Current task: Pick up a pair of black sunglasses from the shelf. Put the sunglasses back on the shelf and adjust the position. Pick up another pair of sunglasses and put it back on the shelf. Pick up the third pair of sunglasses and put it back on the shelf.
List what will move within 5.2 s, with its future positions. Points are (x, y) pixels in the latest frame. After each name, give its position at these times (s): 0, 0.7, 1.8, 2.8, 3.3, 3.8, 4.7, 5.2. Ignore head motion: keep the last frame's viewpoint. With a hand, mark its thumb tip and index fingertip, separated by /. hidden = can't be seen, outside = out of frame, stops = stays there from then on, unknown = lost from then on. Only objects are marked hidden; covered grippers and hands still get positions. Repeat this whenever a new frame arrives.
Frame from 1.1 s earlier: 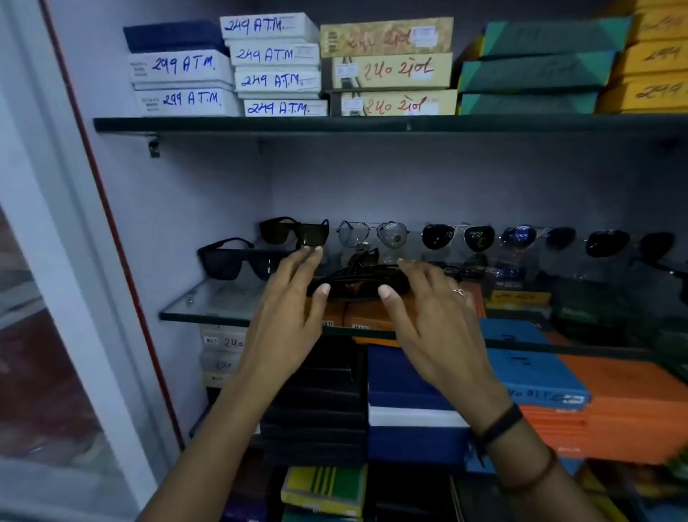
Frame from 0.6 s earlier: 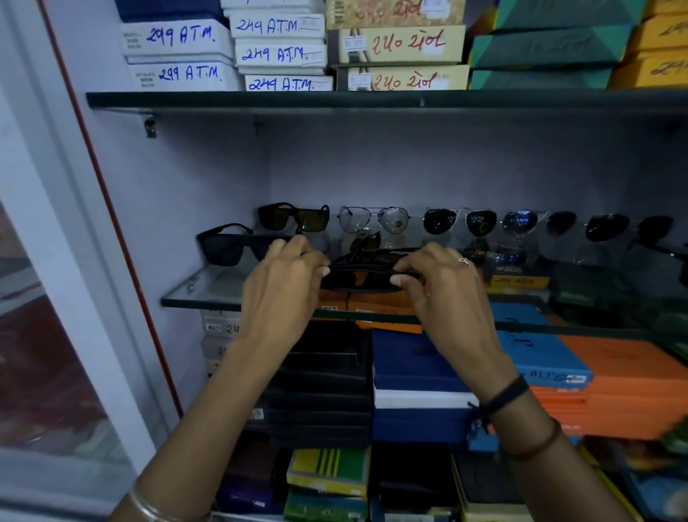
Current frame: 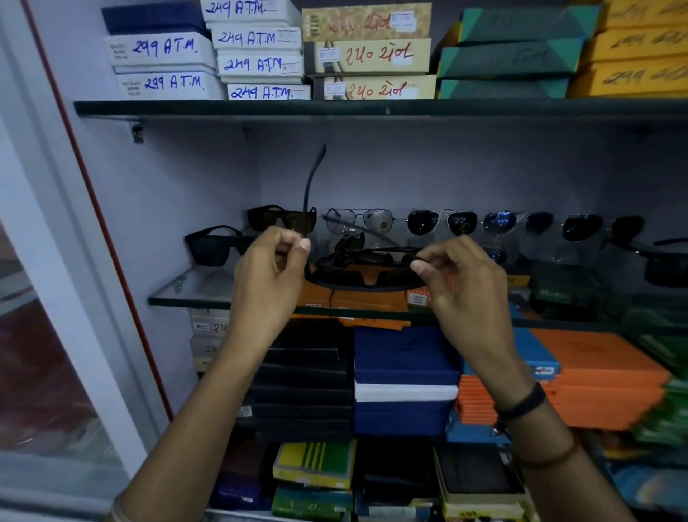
black sunglasses: (363, 278) (437, 278) (537, 264) (564, 266) stops
dark sunglasses with gradient lenses: (374, 258) (374, 258) (374, 258) (420, 267) (440, 267) (449, 252) (461, 251) (463, 252)
left hand: (305, 236)/(312, 242) (392, 230)/(388, 217) (528, 256)/(519, 231) (394, 230)/(391, 222) (389, 226)/(395, 226) (416, 232)/(412, 225) (340, 250)/(333, 235) (327, 237)/(335, 222)
right hand: (416, 262)/(417, 260) (520, 276)/(515, 266) (614, 246)/(617, 229) (466, 257)/(458, 250) (521, 230)/(520, 215) (505, 242)/(502, 230) (448, 238)/(449, 229) (389, 238)/(389, 223)

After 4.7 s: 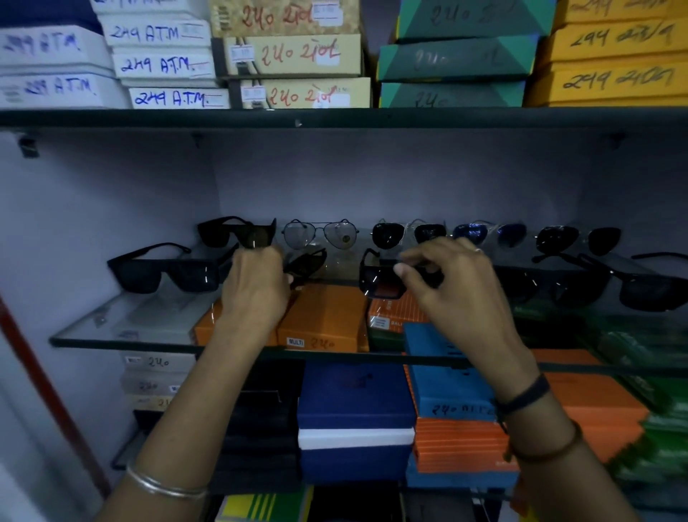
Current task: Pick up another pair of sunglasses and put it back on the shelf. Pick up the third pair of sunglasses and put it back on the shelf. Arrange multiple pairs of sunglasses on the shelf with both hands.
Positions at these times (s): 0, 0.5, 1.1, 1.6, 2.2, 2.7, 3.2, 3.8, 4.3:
black sunglasses: (546, 284) (546, 284) (546, 284) (546, 284) (546, 284) (546, 284) (546, 284) (525, 277) (517, 278)
dark sunglasses with gradient lenses: (412, 279) (410, 284) (410, 284) (410, 284) (410, 284) (400, 285) (409, 285) (431, 287) (439, 287)
brown-tinted sunglasses: (299, 266) (297, 276) (280, 305) (271, 275) (286, 280) (281, 280) (284, 277) (292, 277) (292, 277)
left hand: (285, 274)/(279, 256) (256, 266)/(266, 248) (212, 262)/(208, 255) (211, 248)/(211, 242) (242, 261)/(240, 246) (319, 292)/(294, 244) (320, 286)/(301, 246) (460, 301)/(427, 252) (462, 300)/(426, 254)
right hand: (398, 264)/(401, 253) (331, 264)/(334, 246) (345, 267)/(352, 245) (329, 265)/(329, 253) (331, 264)/(332, 256) (408, 279)/(414, 251) (410, 282)/(411, 254) (544, 290)/(549, 262) (550, 288)/(549, 261)

